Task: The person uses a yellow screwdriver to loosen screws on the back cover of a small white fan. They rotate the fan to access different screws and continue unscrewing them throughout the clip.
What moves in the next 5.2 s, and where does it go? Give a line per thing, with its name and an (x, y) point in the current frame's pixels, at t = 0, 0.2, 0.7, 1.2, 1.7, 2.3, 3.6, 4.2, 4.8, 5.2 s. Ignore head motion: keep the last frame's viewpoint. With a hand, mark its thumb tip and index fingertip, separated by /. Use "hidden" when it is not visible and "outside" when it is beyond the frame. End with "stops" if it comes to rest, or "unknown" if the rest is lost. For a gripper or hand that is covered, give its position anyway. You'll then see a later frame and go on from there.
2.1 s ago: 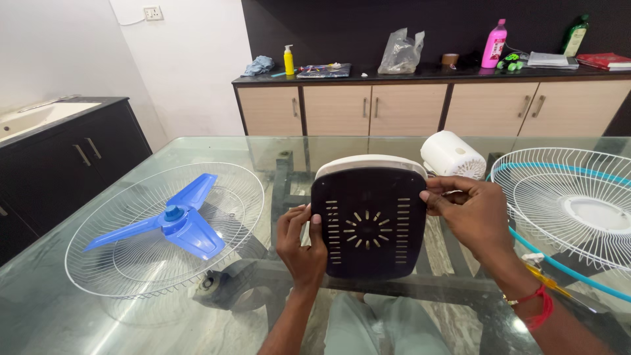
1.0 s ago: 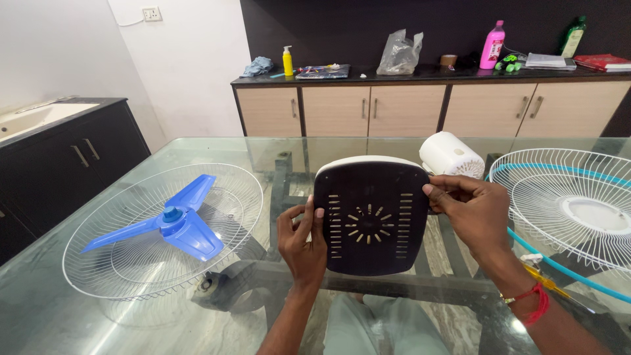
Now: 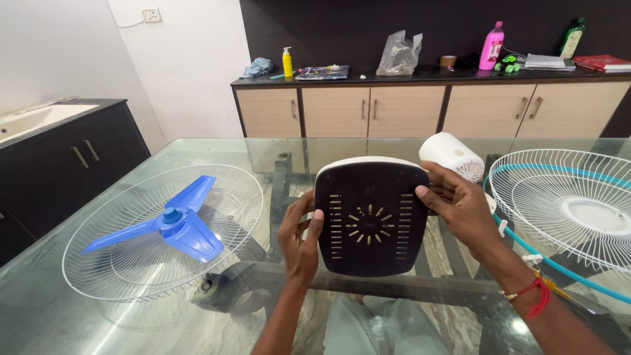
left hand: (319, 211)/(312, 190) (321, 198)/(314, 178) (361, 170)/(336, 165) (362, 169)/(339, 166) (327, 182)/(325, 167) (332, 216)/(333, 196) (329, 258)/(331, 241) (340, 268)/(341, 251) (350, 267)/(345, 254) (366, 268)/(349, 249)
right hand: (419, 191)/(421, 166) (421, 183)/(417, 159) (381, 173)/(395, 160) (377, 169)/(390, 159) (410, 172)/(411, 162) (425, 187)/(422, 172) (417, 247)/(410, 228) (412, 265)/(406, 248) (396, 272)/(398, 248) (385, 267)/(394, 237)

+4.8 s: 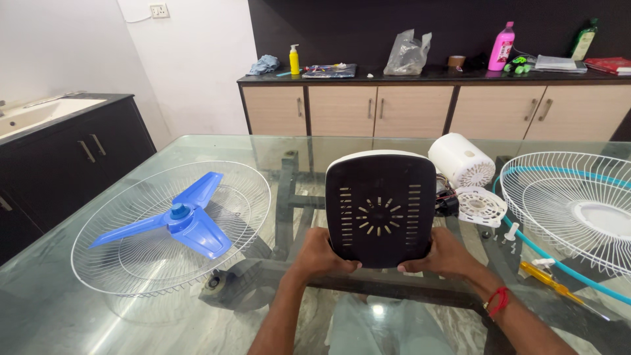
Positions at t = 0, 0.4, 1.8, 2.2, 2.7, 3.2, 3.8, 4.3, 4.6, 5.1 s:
small black rubber foot with screw: hidden hidden hidden hidden hidden (486, 238) (486, 238) (484, 237) (471, 252) (467, 257)
left hand: (356, 266)/(351, 252) (372, 267)/(354, 248) (343, 228)/(337, 222) (338, 224)/(338, 226) (331, 222)/(331, 238) (333, 225)/(332, 234) (336, 226)/(337, 232) (337, 226)/(337, 234) stops
right hand: (402, 272)/(404, 247) (391, 266)/(400, 236) (459, 217)/(461, 222) (427, 225)/(431, 211) (431, 210)/(426, 217) (474, 208)/(478, 199) (494, 245)/(484, 235) (492, 241)/(483, 231) (472, 245)/(476, 231) (468, 262)/(468, 256)

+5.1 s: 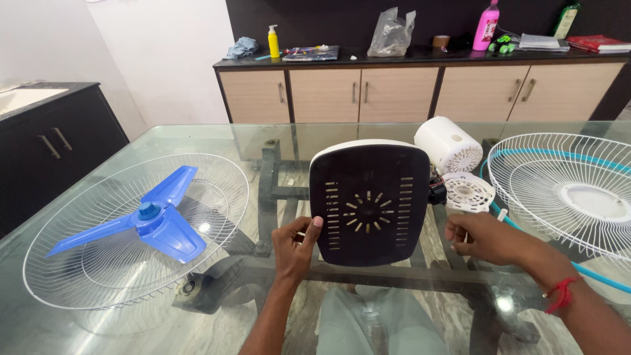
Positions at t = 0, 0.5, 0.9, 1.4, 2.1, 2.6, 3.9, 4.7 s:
small black rubber foot with screw: (455, 243) (461, 226) (462, 197) (449, 175) (424, 175) (422, 174) (422, 162) (418, 162)
left hand: (320, 217)/(322, 228) (309, 215)/(302, 201) (374, 187)/(369, 178) (446, 198)/(445, 167) (416, 177)/(419, 166) (416, 176)/(419, 172) (372, 171)/(356, 147) (373, 171)/(357, 148)
right hand: (455, 247)/(455, 241) (458, 219)/(464, 215) (469, 191)/(476, 181) (451, 160)/(474, 149) (434, 175)/(431, 171) (428, 184)/(424, 178) (429, 168)/(422, 157) (423, 166)/(420, 155)

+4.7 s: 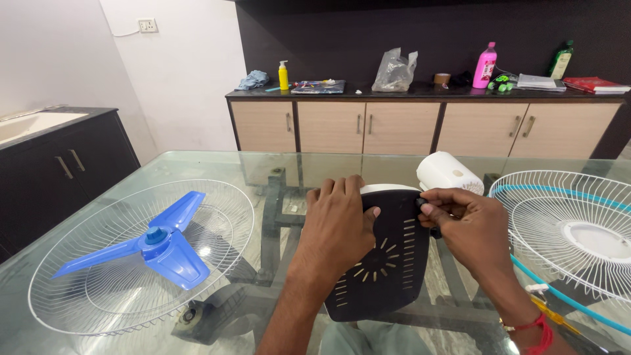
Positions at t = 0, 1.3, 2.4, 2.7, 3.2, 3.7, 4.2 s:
white fan body with black vented cover: (377, 251) (368, 257) (360, 256) stops
yellow screwdriver: (558, 318) (558, 318) (544, 319) (547, 325) (509, 263) (491, 202) (476, 205)
small black rubber foot with screw: (421, 203) (416, 204) (406, 203) stops
left hand: (377, 211)/(361, 188) (404, 208)/(410, 194) (401, 210)/(402, 194) stops
right hand: (426, 207)/(423, 196) (423, 210)/(425, 200) (519, 304)/(533, 301) (524, 301)/(538, 300) (511, 241)/(514, 246) (505, 199)/(503, 178) (470, 197)/(485, 188)

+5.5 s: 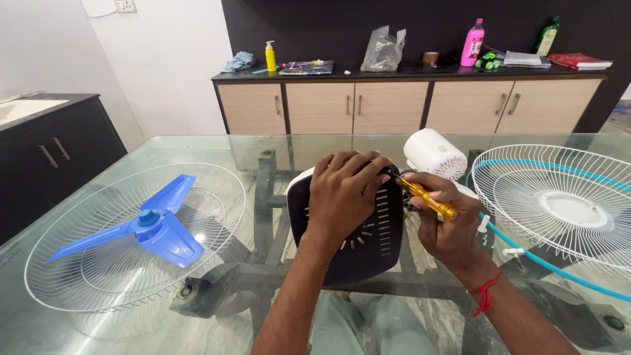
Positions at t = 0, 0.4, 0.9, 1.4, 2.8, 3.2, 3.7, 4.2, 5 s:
right hand: (414, 197)/(437, 191) (413, 195)/(430, 183) (415, 200)/(444, 185) (417, 202)/(440, 195) (405, 210)/(429, 202) (405, 200)/(430, 196) (407, 197)/(441, 200) (416, 199)/(447, 204) (413, 198)/(437, 197)

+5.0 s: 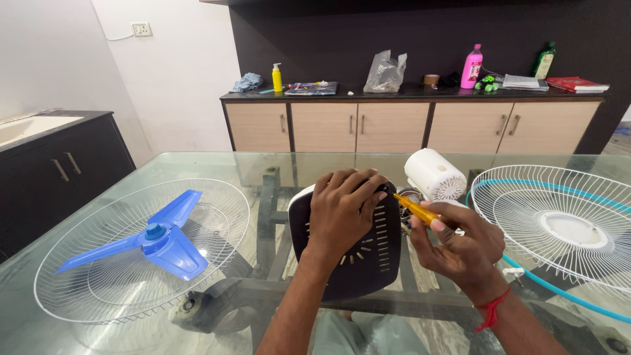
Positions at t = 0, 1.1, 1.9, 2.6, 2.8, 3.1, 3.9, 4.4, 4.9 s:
right hand: (413, 219)/(435, 219) (407, 217)/(439, 223) (408, 221)/(430, 221) (400, 221)/(431, 224) (403, 221)/(424, 218) (417, 217)/(430, 220) (404, 226)/(431, 222) (412, 220)/(432, 225) (413, 217)/(433, 217)

